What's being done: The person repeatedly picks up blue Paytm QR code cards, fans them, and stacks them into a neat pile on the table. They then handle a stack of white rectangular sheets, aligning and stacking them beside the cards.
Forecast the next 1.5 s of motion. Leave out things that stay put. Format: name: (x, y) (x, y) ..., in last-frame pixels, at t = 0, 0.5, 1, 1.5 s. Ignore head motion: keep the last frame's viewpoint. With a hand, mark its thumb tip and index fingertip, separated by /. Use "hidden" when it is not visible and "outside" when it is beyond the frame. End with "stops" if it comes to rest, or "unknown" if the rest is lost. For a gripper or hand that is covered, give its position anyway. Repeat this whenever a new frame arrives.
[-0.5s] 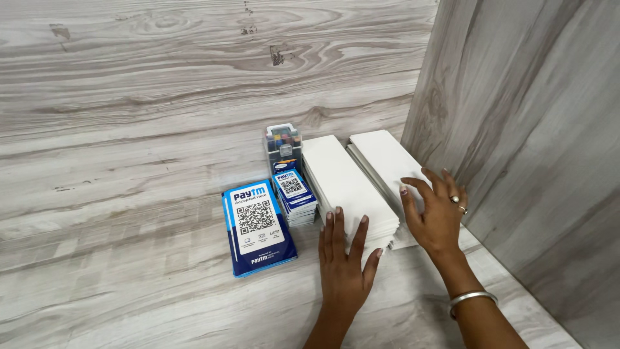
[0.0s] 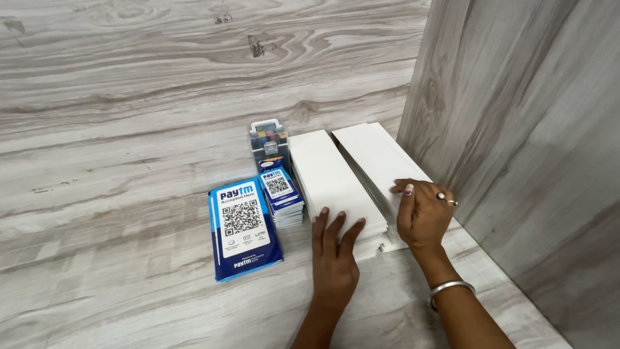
left hand: (349, 239)/(361, 220) (379, 233)/(372, 202) (379, 232)/(373, 203) (390, 244)/(388, 214)
right hand: (409, 185)/(395, 191) (398, 208)/(408, 181) (396, 212)/(414, 182) (407, 208)/(441, 184)

